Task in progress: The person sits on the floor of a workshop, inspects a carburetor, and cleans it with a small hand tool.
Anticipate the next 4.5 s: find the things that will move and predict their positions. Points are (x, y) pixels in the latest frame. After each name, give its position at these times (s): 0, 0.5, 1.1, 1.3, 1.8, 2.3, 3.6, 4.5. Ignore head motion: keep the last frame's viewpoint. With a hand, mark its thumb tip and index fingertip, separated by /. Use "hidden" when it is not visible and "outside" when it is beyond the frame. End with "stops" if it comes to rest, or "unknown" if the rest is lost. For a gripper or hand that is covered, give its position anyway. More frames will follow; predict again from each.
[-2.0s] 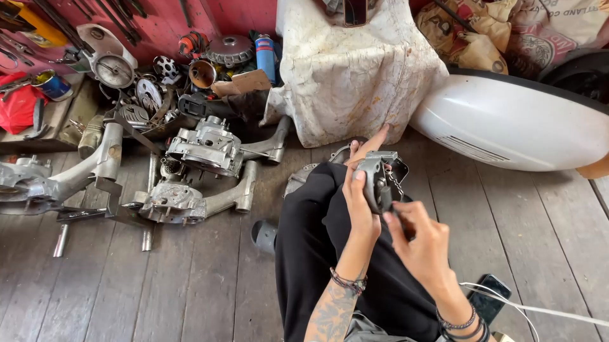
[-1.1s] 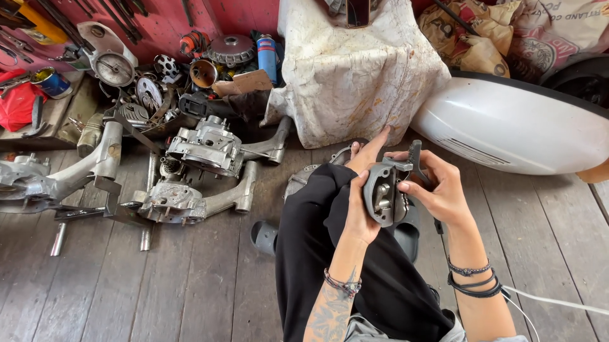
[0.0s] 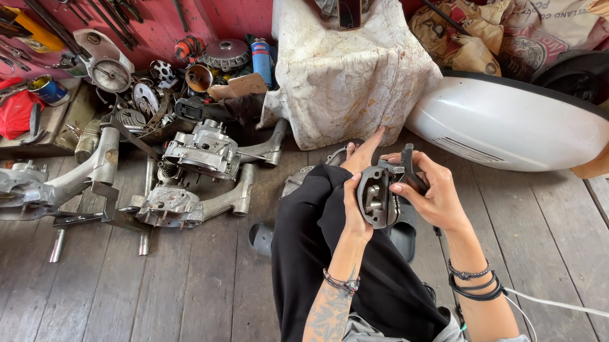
gray metal carburetor with toothed disc: (379, 196) (370, 193) (374, 194) (371, 193) (375, 190) (372, 177) (367, 174) (367, 173)
small gray cleaning brush: (416, 181) (405, 178) (403, 171) (401, 171) (406, 169) (406, 159) (409, 157) (402, 160)
left hand: (355, 173)/(378, 172) (348, 169)/(380, 145) (346, 174)/(374, 165) (349, 162)/(375, 153) (354, 162)/(372, 151) (351, 160)/(368, 147) (338, 141)/(370, 130) (345, 142)/(365, 125)
right hand: (390, 183)/(391, 163) (379, 177)/(374, 156) (387, 165)/(380, 155) (385, 175)/(379, 161) (388, 165)/(381, 152) (386, 152)/(383, 142) (385, 151)/(391, 140) (376, 159)/(381, 141)

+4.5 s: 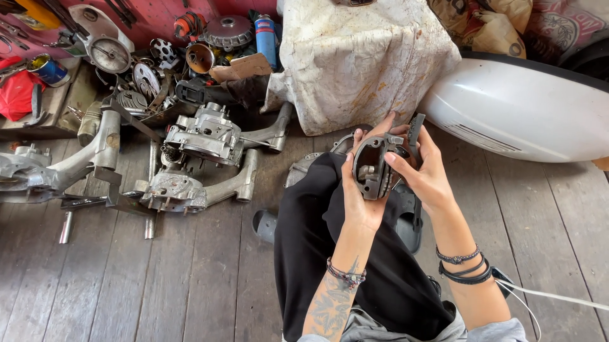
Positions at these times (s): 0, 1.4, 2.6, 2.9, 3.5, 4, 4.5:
gray metal carburetor with toothed disc: (375, 167) (371, 180) (381, 176) (380, 175) (379, 178) (384, 182) (387, 187)
small gray cleaning brush: (414, 154) (402, 211) (408, 206) (408, 206) (413, 206) (458, 219) (431, 214)
left hand: (352, 134)/(375, 114) (387, 192)/(363, 162) (394, 180)/(380, 153) (390, 179)/(381, 158) (392, 182)/(377, 156) (355, 159)/(381, 139) (352, 155)/(387, 141)
right hand: (386, 152)/(392, 132) (406, 212)/(395, 233) (414, 211)/(405, 237) (411, 213)/(412, 238) (415, 209)/(415, 232) (466, 209)/(460, 198) (424, 211)/(418, 199)

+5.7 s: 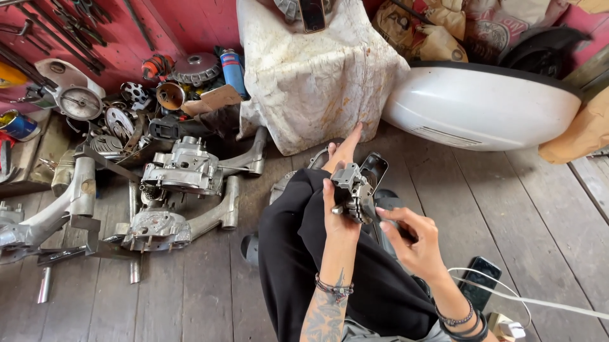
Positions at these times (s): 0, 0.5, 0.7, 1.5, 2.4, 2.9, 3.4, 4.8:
gray metal carburetor with toothed disc: (350, 193) (348, 195) (349, 193) (352, 194) (342, 191) (333, 196) (330, 198) (346, 203)
small gray cleaning brush: (398, 228) (400, 230) (405, 230) (402, 226) (395, 234) (384, 237) (403, 206) (405, 173)
left hand: (324, 179)/(337, 163) (321, 182)/(332, 164) (322, 183)/(334, 165) (326, 177)/(341, 166) (314, 175)/(349, 132) (300, 184)/(318, 167) (292, 184)/(315, 159) (316, 182)/(341, 166)
right hand: (384, 223)/(377, 215) (385, 224)/(378, 217) (386, 226)/(379, 220) (386, 219)/(378, 212) (381, 230)/(375, 224) (372, 235)/(364, 232) (392, 202)/(381, 196) (386, 182)/(382, 185)

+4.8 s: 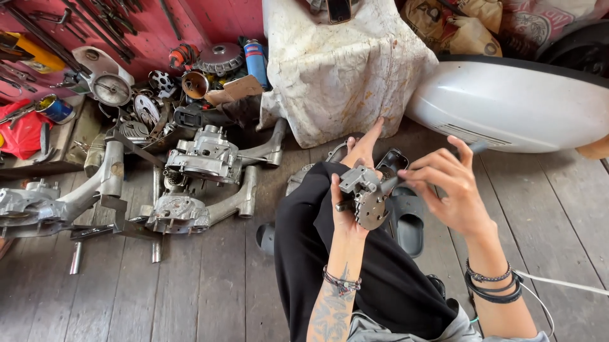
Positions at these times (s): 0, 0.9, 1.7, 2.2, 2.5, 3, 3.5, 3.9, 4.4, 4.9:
gray metal carburetor with toothed disc: (364, 197) (357, 194) (366, 193) (353, 194) (347, 195) (352, 199) (359, 199) stops
small gray cleaning brush: (428, 169) (412, 221) (417, 192) (405, 216) (402, 226) (443, 181) (396, 220) (388, 231) (397, 221) (395, 226)
left hand: (335, 174)/(361, 160) (322, 180)/(342, 161) (333, 176)/(356, 161) (317, 173)/(342, 155) (311, 182)/(329, 160) (315, 184)/(337, 165) (327, 190)/(346, 162) (330, 197)/(346, 169) (341, 200)/(352, 171) (337, 200)/(344, 171)
right hand: (408, 177)/(403, 180) (399, 216)/(398, 220) (397, 198)/(394, 199) (384, 220)/(381, 219) (384, 226)/(381, 227) (426, 180)/(425, 182) (388, 222)/(390, 220) (384, 235)/(388, 236) (393, 223)/(396, 226) (390, 230)/(391, 232)

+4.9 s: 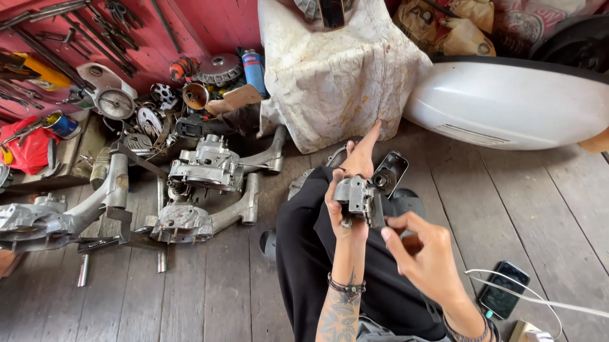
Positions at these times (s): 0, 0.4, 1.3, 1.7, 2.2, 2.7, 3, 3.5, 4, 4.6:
small gray cleaning brush: (390, 228) (388, 243) (407, 211) (416, 240) (393, 264) (382, 265) (411, 192) (421, 178) (412, 186) (404, 216)
left hand: (333, 204)/(340, 175) (318, 190)/(335, 168) (339, 172)/(364, 164) (333, 177)/(363, 171) (334, 177)/(359, 174) (327, 180)/(351, 172) (335, 182)/(361, 173) (337, 186)/(358, 176) (329, 186)/(348, 179) (337, 187)/(359, 175)
right hand: (385, 232)/(387, 234) (379, 242)/(379, 240) (382, 216)/(381, 214) (394, 256)/(400, 213) (353, 296)/(364, 220) (365, 279)/(344, 235) (376, 201)/(380, 174) (395, 178)/(401, 171) (406, 177)/(399, 170) (380, 210)/(391, 213)

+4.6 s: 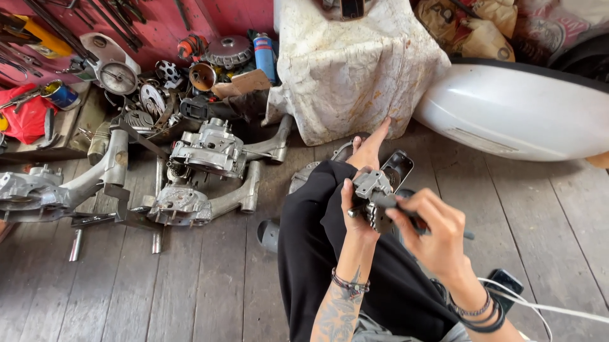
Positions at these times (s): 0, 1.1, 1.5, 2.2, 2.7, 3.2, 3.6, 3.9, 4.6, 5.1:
gray metal carburetor with toothed disc: (372, 197) (364, 196) (368, 193) (365, 195) (365, 196) (350, 201) (348, 204) (342, 199) (350, 199) (356, 199)
small gray cleaning brush: (417, 217) (403, 230) (412, 227) (405, 243) (407, 234) (405, 251) (401, 237) (406, 255) (397, 264) (399, 247)
left hand: (346, 181)/(370, 171) (339, 178)/(372, 169) (343, 174)/(375, 166) (336, 177)/(373, 170) (337, 176)/(373, 171) (317, 189)/(342, 173) (316, 191)/(342, 176) (315, 186)/(335, 168) (318, 186)/(344, 170) (325, 187)/(351, 173)
right hand: (393, 209)/(403, 212) (384, 228)/(397, 231) (392, 224)/(405, 231) (386, 233)/(397, 240) (385, 227)/(396, 233) (381, 240)/(391, 244) (374, 234)/(386, 235) (382, 256)/(394, 247) (352, 273)/(381, 216) (369, 267)/(378, 204)

